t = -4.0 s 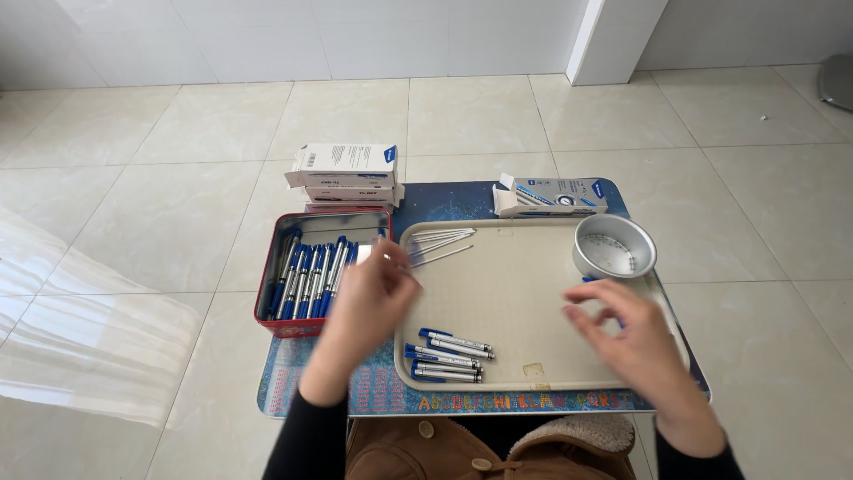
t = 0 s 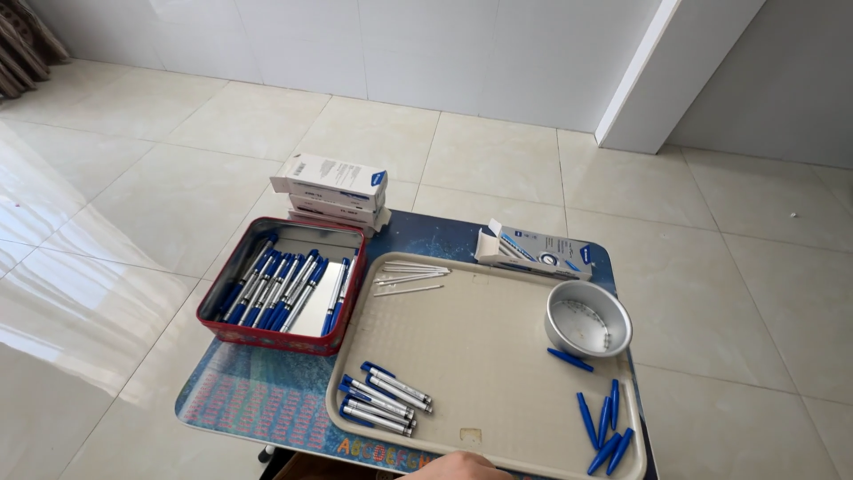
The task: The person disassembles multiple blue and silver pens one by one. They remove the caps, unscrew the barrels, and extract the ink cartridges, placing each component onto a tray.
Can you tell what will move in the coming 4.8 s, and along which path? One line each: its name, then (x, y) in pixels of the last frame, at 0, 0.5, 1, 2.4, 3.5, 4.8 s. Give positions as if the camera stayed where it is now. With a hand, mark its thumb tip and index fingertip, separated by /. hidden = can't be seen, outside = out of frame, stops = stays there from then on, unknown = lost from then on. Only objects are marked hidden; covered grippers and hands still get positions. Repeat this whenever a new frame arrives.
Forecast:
silver pen barrel with blue cap: hidden (700, 399) (496, 365) (498, 369) (495, 370) (456, 383)
blue pen grip: hidden hidden (545, 374) (550, 386) (553, 383) (563, 367)

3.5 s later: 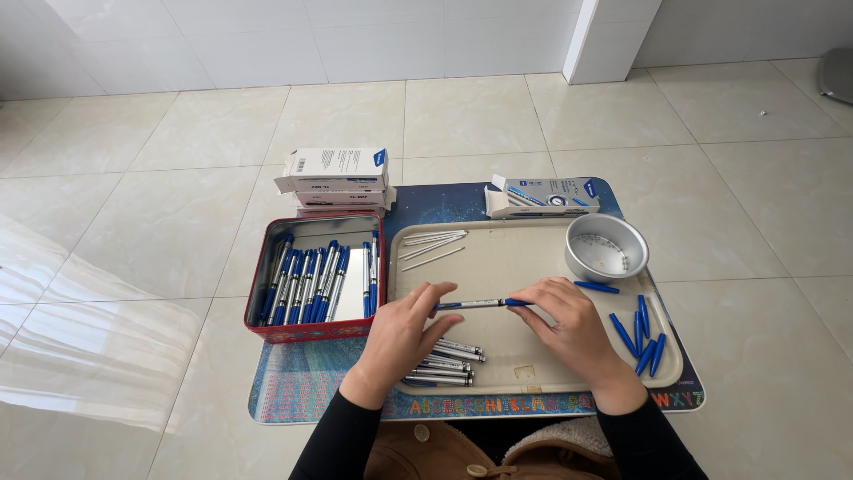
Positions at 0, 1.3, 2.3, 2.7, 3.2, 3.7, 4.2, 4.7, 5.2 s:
silver pen barrel with blue cap: (467, 305) (433, 326) (447, 330) stops
blue pen grip: (518, 303) (527, 287) (546, 312) (558, 317) (592, 314) (642, 287) (595, 319) hidden hidden
white ink cartridge: hidden (497, 285) (471, 321) (491, 308) (463, 278) (448, 264) (425, 272) stops
silver pen barrel with blue cap: (365, 269) (365, 269) (365, 269) (365, 269) (365, 269) (365, 269) (357, 258) (348, 247) (340, 237)
left hand: (458, 313)/(457, 295) (418, 320)/(409, 325) (457, 329)/(466, 316) (472, 315)/(481, 305) (450, 287)/(452, 291) (450, 273)/(443, 265) (429, 276)/(423, 270) (369, 280)/(357, 275) (349, 269)/(346, 263)
right hand: (513, 306)/(504, 299) (524, 294)/(516, 285) (515, 324)/(511, 305) (518, 326)/(512, 308) (572, 308)/(567, 312) (615, 276)/(622, 279) (590, 317)/(597, 323) (605, 319)/(614, 320) (543, 309)/(553, 307)

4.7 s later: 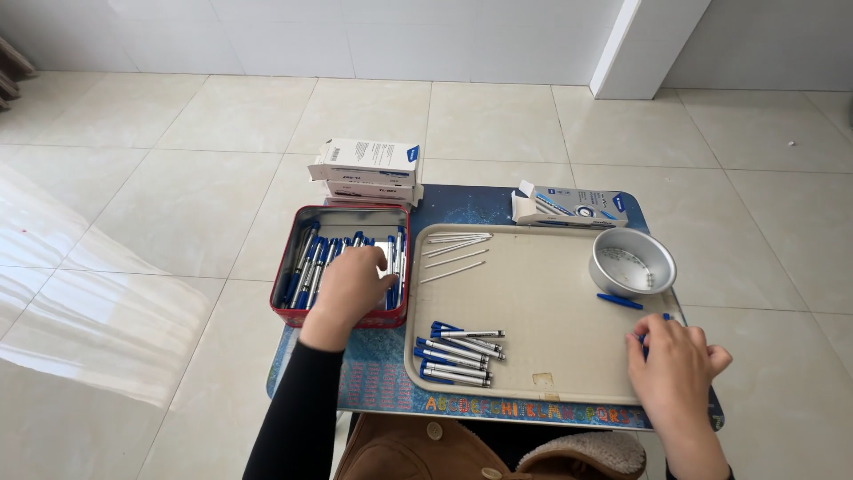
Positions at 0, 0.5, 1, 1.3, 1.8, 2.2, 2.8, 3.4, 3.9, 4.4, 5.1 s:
silver pen barrel with blue cap: (380, 241) (373, 231) (477, 319) (488, 338) (503, 320) (502, 310) stops
blue pen grip: hidden hidden hidden (538, 346) (547, 321) (552, 311) (549, 315) stops
left hand: (396, 276)/(384, 270) (378, 263)/(375, 258) (501, 331)/(504, 323) (468, 343)/(477, 332) (489, 322)/(500, 314) (488, 311)/(493, 307) (488, 312)/(491, 307) (486, 314)/(492, 309) (486, 314)/(491, 309) stops
right hand: (628, 337)/(637, 339) (569, 321)/(579, 320) (523, 341)/(497, 335) (524, 352)/(517, 348) (538, 323)/(534, 316) (539, 317)/(539, 300) (538, 318)/(535, 306) (538, 319)/(533, 307) (532, 324)/(533, 303) (536, 321)/(531, 307) (539, 318)/(530, 311)

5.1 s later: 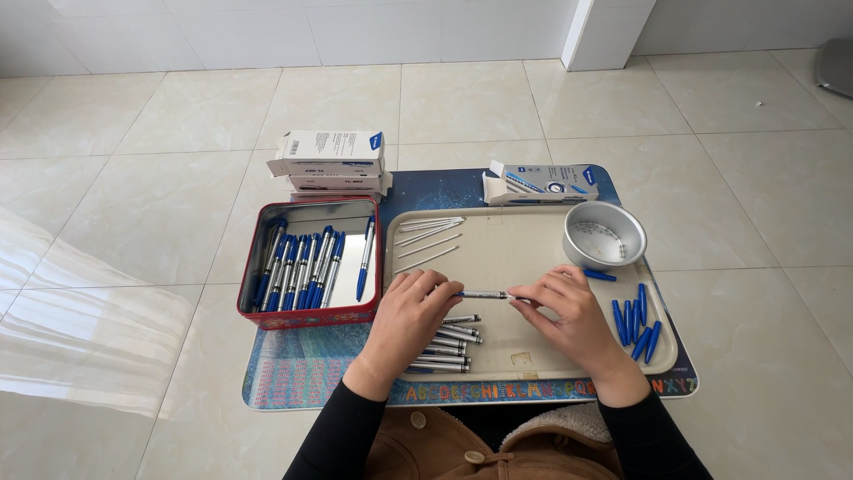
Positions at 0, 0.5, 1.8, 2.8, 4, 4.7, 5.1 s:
silver pen barrel with blue cap: (473, 295) (447, 320) (456, 326) stops
blue pen grip: (524, 299) (540, 292) (544, 321) (661, 311) hidden hidden hidden
white ink cartridge: hidden (507, 284) (475, 316) (436, 267) stops
silver pen barrel with blue cap: (336, 259) (336, 259) (336, 259) (336, 259) (366, 219) (485, 331) (489, 324)
blue pen grip: (328, 295) (328, 295) (328, 295) hidden hidden (515, 328) (521, 320)
left hand: (457, 295)/(462, 290) (418, 327)/(421, 316) (434, 322)/(438, 323) (416, 278)/(409, 281) (356, 263)/(352, 267) (463, 327)/(482, 310) (470, 323)/(480, 308)
right hand: (516, 298)/(506, 293) (525, 291)/(524, 291) (529, 325)/(527, 322) (623, 301)/(629, 304) (573, 294)/(585, 274) (516, 340)/(505, 325) (509, 331)/(506, 312)

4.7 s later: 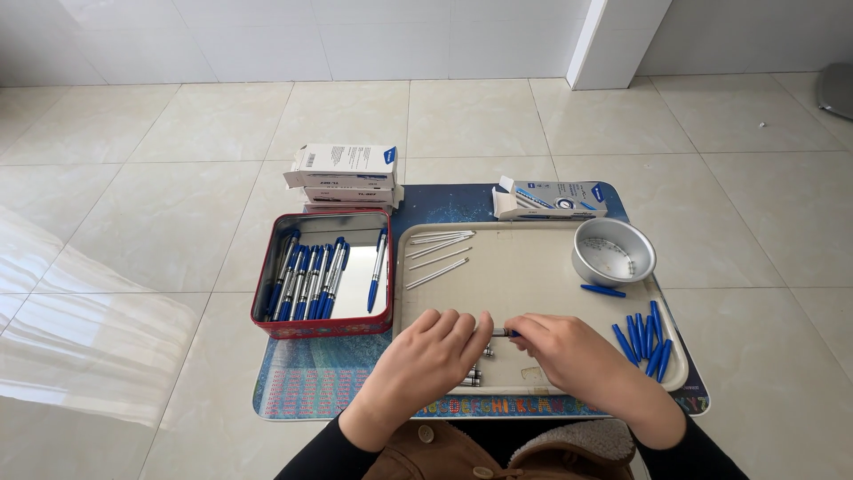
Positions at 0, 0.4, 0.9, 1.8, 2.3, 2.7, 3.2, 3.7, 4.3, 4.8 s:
silver pen barrel with blue cap: (485, 333) (489, 325) (486, 328) (482, 336) (481, 333) (473, 332) (447, 341) hidden hidden hidden
blue pen grip: (514, 333) (521, 325) (525, 328) (527, 334) (531, 332) (524, 337) (550, 323) (521, 338) (540, 341) (622, 283)
white ink cartridge: hidden hidden hidden hidden hidden hidden (512, 315) (484, 338) (489, 332) (447, 281)
left hand: (464, 330)/(483, 315) (471, 328)/(481, 313) (476, 333)/(483, 307) (481, 341)/(462, 340) (478, 336)/(465, 336) (472, 333)/(460, 333) (452, 355)/(440, 353) (487, 343)/(474, 328) (471, 337)/(465, 342) (432, 288)/(433, 284)
right hand: (515, 346)/(505, 331) (509, 336)/(506, 317) (512, 340)/(507, 323) (514, 346)/(512, 329) (518, 344)/(516, 329) (517, 341)/(505, 330) (535, 330)/(526, 322) (511, 346)/(498, 336) (516, 348)/(500, 330) (595, 277)/(592, 276)

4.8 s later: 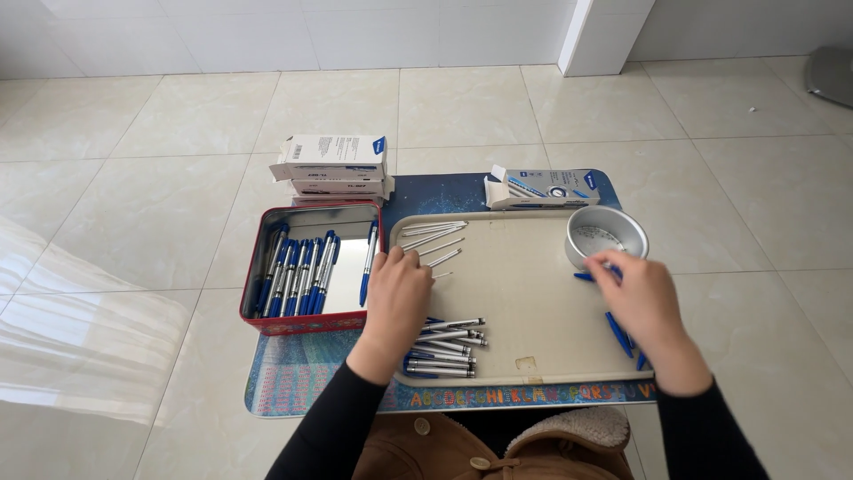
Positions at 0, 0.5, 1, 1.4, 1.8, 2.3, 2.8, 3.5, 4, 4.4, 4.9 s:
blue pen grip: (614, 273) (676, 289) (641, 301) (637, 295) (645, 282) (621, 290) (611, 322) stops
blue and silver pen: (327, 275) (327, 275) (327, 275) (327, 275) (327, 275) (327, 275) (332, 256) (341, 226) (451, 320) (468, 314) (470, 311)
left hand: (424, 282)/(424, 278) (437, 268)/(432, 264) (434, 263)/(429, 268) (434, 265)/(431, 269) (434, 266)/(431, 270) (434, 266)/(431, 272) (373, 264)/(367, 264) (359, 268)/(350, 270) (470, 328)/(474, 318) (442, 312)/(449, 312) (445, 316)/(449, 314)
right hand: (588, 268)/(584, 267) (635, 289)/(640, 288) (619, 307)/(625, 296) (621, 302)/(624, 297) (620, 298)/(623, 293) (613, 294)/(621, 280) (597, 309)/(618, 316) (502, 318)/(506, 324) (487, 334)/(480, 350) (497, 311)/(481, 306) (504, 302)/(486, 311)

